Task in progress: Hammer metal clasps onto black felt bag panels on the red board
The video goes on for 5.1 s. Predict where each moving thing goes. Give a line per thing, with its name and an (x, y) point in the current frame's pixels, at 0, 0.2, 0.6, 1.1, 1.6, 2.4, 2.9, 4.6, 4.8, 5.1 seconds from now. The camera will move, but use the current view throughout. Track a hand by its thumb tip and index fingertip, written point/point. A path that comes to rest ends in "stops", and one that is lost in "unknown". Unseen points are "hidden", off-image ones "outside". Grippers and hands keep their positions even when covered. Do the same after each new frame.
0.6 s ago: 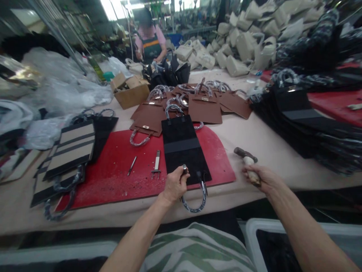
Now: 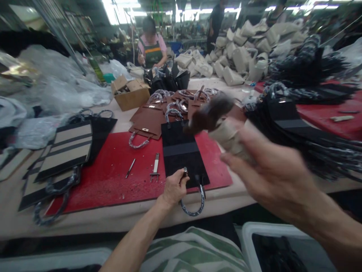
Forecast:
ball-peen hammer with white wrapped handle: (223, 130) (230, 150) (236, 167) (240, 168) (240, 168) (240, 168) (241, 169) (241, 166) stops
flat dark metal chisel: (185, 172) (185, 172) (184, 173) (184, 181) (181, 173) (187, 173) (188, 172) hidden hidden (144, 159)

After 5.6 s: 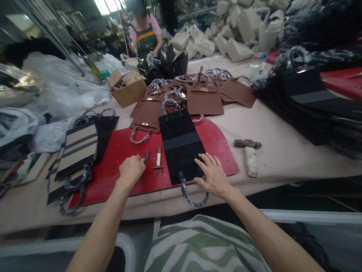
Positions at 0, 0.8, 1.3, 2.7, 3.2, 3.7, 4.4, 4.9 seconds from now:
ball-peen hammer with white wrapped handle: (249, 153) (249, 153) (249, 153) (249, 154) (227, 142) (215, 146) (250, 151) (245, 150)
thin round metal punch: (138, 156) (139, 154) (179, 161) (190, 164) (191, 164) (190, 165) (190, 166) (164, 160)
left hand: (144, 159)/(141, 164) (144, 153)/(142, 156) (184, 161)/(183, 161) (190, 167)/(193, 168) (191, 168)/(194, 168) (190, 168)/(194, 168) (192, 168)/(194, 168) (169, 158)/(170, 160)
right hand: (197, 177)/(196, 160) (196, 177)/(195, 160) (196, 178)/(196, 160) (246, 164)/(250, 158) (220, 167)/(221, 162) (212, 168)/(218, 172) (240, 160)/(242, 160) (210, 183)/(212, 166)

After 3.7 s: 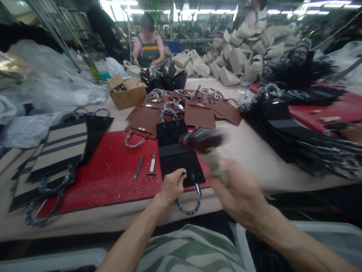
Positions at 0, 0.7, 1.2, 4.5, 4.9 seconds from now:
ball-peen hammer with white wrapped handle: (210, 155) (237, 163) stops
thin round metal punch: (184, 172) (184, 173) (160, 166) (131, 168) (131, 168)
black felt bag panel with beige striped side: (61, 147) (61, 147) (61, 147) (58, 137) (49, 94)
left hand: (183, 175)/(187, 175) (186, 175)/(187, 175) (165, 164)/(164, 166) (67, 158)/(63, 162) (42, 134)/(42, 135)
right hand: (211, 173)/(214, 177) (229, 170)/(231, 170) (201, 190)/(204, 174) unknown

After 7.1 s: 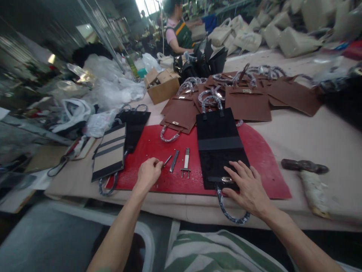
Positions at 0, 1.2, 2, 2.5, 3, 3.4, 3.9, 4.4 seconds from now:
two-pronged metal punch: (186, 162) (184, 157) (187, 164) (196, 168) (197, 168) (199, 169) (203, 171) (207, 171)
left hand: (162, 163)/(161, 166) (191, 160)/(186, 163) (197, 169)/(196, 166) (203, 173)/(204, 170) (206, 173)/(206, 172) (207, 174)/(207, 172) (209, 176)/(211, 174) (212, 177)/(213, 173)
right hand: (224, 185)/(224, 168) (223, 188)/(224, 169) (223, 188)/(224, 168) (222, 188)/(224, 168) (223, 188)/(224, 169) (257, 177)/(257, 165) (299, 183)/(313, 178) (299, 178)/(305, 177)

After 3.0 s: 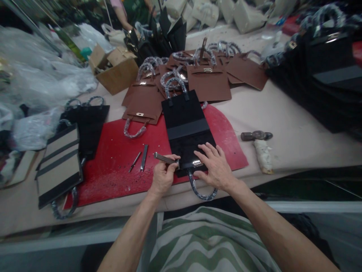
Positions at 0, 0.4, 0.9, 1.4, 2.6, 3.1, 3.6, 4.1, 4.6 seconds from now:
ball-peen hammer with white wrapped handle: (260, 146) (260, 146) (260, 146) (262, 144) (194, 161) (259, 142) (258, 148) stops
two-pronged metal punch: (166, 159) (168, 159) (173, 160) (177, 159) (182, 160) (180, 159) (177, 162) (167, 158) (185, 156)
left hand: (176, 162)/(176, 160) (177, 163)/(177, 160) (180, 164)/(181, 161) (182, 164)/(183, 160) (184, 165)/(185, 165) (184, 165)/(185, 162) (182, 166)/(184, 162) (180, 163)/(181, 160) (195, 161)/(196, 157)
right hand: (195, 172)/(195, 152) (221, 154)/(221, 143) (254, 150)/(263, 143) (252, 148)/(256, 146) (212, 173)/(205, 159) (261, 147)/(264, 157) (212, 166)/(219, 159) (208, 167)/(217, 160) (205, 170)/(209, 161)

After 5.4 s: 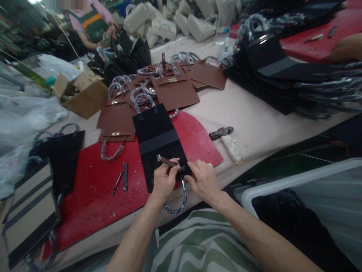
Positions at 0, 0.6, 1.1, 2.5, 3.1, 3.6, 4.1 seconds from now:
ball-peen hammer with white wrapped handle: (227, 141) (227, 141) (227, 141) (228, 139) (202, 150) (223, 150) (222, 158)
two-pronged metal punch: (168, 162) (168, 163) (173, 165) (176, 161) (182, 160) stops
left hand: (177, 166)/(179, 163) (178, 167)/(179, 163) (180, 168)/(182, 165) stops
right hand: (187, 175)/(187, 166) (192, 174)/(191, 168) (193, 174)/(191, 170) (223, 150)/(229, 142) (203, 172)/(199, 156) (217, 169)/(227, 164) (218, 172)/(222, 167)

